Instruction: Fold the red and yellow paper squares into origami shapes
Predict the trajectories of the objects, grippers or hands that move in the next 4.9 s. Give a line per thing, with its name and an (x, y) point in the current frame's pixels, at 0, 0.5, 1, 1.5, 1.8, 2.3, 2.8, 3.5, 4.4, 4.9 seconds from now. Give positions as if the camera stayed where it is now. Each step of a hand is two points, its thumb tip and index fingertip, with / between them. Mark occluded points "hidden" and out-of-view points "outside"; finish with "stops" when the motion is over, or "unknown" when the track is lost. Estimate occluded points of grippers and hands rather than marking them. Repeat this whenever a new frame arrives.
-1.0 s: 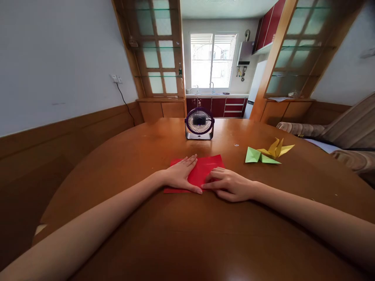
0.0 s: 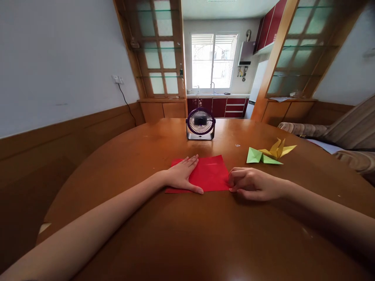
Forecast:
left hand: (201, 194)/(200, 159) (201, 193)/(201, 159) (195, 193)/(196, 158) (170, 193)/(172, 159) (169, 192)/(173, 157) (204, 171)/(202, 161) (188, 168)/(180, 157) (189, 172)/(181, 156) (167, 161)/(164, 148) (194, 171)/(192, 160)
right hand: (237, 193)/(240, 200) (210, 174)/(201, 165) (208, 179)/(201, 166) (208, 179)/(201, 166) (207, 179)/(202, 165) (207, 179)/(204, 164) (208, 179)/(205, 164) (193, 175)/(196, 161) stops

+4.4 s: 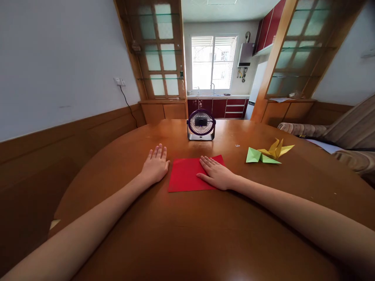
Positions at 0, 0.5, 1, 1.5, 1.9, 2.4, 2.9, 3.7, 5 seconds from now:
red paper square: (196, 173) (197, 174) (198, 174) (199, 173) (201, 173) (198, 172) (200, 169) (196, 166) (198, 169)
left hand: (169, 161)/(165, 149) (195, 170)/(193, 160) (194, 170)/(184, 159) (195, 170)/(188, 158) (205, 186)/(207, 170) (192, 176)/(196, 163) (195, 178)/(198, 171) (195, 181)/(199, 180) (196, 179)/(199, 168)
right hand: (196, 176)/(200, 160) (196, 176)/(198, 160) (207, 173)/(211, 157) (208, 174)/(204, 160) (209, 172)/(204, 163) (208, 177)/(203, 166) (210, 176)/(206, 166) (216, 175)/(208, 175) (221, 181)/(214, 182)

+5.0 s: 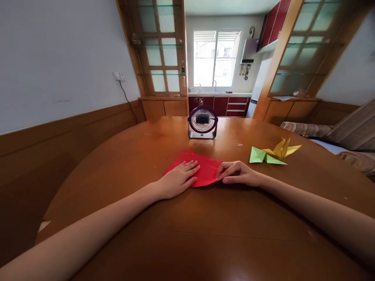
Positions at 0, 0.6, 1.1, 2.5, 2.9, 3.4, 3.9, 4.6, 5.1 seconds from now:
left hand: (197, 179)/(200, 167) (198, 184)/(200, 169) (196, 173)/(198, 165) (199, 182)/(203, 170) (196, 177)/(203, 170) (199, 183)/(203, 171) (200, 187)/(198, 182) (199, 188)/(188, 192) (199, 183)/(189, 187)
right hand: (224, 182)/(217, 183) (219, 171)/(227, 178) (215, 169)/(211, 165) (212, 170)/(204, 167) (213, 170)/(205, 167) (214, 170)/(205, 168) (215, 170)/(212, 169) (216, 179)/(217, 185) (210, 172)/(218, 177)

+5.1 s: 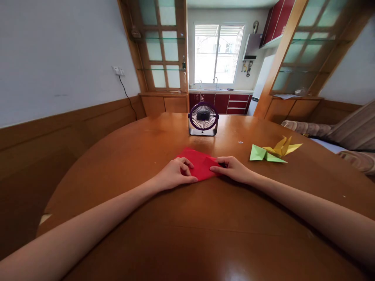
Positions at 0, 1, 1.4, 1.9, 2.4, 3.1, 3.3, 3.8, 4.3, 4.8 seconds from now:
red paper square: (198, 165) (197, 165) (198, 166) (203, 175) stops
left hand: (199, 179)/(189, 183) (196, 179)/(188, 180) (197, 177)/(198, 178) (200, 185)/(205, 174) (202, 190)/(207, 172) (202, 190)/(209, 179) (203, 181)/(209, 180) (205, 187)/(205, 174) (206, 192)/(204, 182) (206, 194)/(204, 182)
right hand: (210, 169)/(218, 174) (211, 169)/(202, 166) (213, 170)/(205, 168) (217, 173)/(208, 172) (214, 173)/(206, 171) (215, 172)/(206, 171) (215, 172)/(205, 172) (218, 171)/(210, 164) (218, 171)/(221, 176) (216, 172)/(220, 178)

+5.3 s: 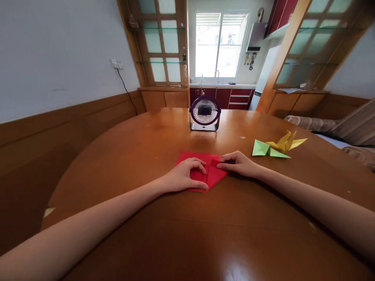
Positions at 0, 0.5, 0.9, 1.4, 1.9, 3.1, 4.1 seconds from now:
left hand: (210, 189)/(206, 177) (210, 191)/(207, 178) (209, 191)/(207, 172) (210, 192)/(209, 162) (208, 192)/(212, 176) (207, 193)/(208, 178) (215, 188)/(208, 178)
right hand: (218, 167)/(222, 173) (217, 167)/(221, 172) (217, 167)/(212, 164) (216, 168)/(210, 163) (216, 167)/(209, 166) (221, 189)/(211, 189) (224, 186)/(214, 189)

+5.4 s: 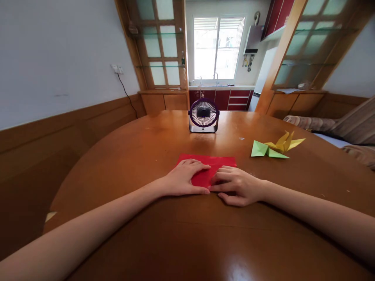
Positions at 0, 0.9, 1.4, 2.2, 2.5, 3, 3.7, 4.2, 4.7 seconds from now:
left hand: (210, 194)/(212, 169) (210, 196)/(208, 156) (211, 195)/(210, 167) (211, 194)/(207, 156) (210, 195)/(208, 156) (211, 194)/(208, 157) (212, 194)/(213, 167) (220, 187)/(211, 170) (227, 179)/(209, 169)
right hand: (221, 196)/(209, 194) (224, 191)/(215, 190) (224, 191)/(215, 190) (224, 191)/(215, 190) (224, 188)/(219, 188) (233, 172)/(240, 178) (233, 171)/(235, 175) (226, 187)/(219, 189) (228, 174)/(227, 181)

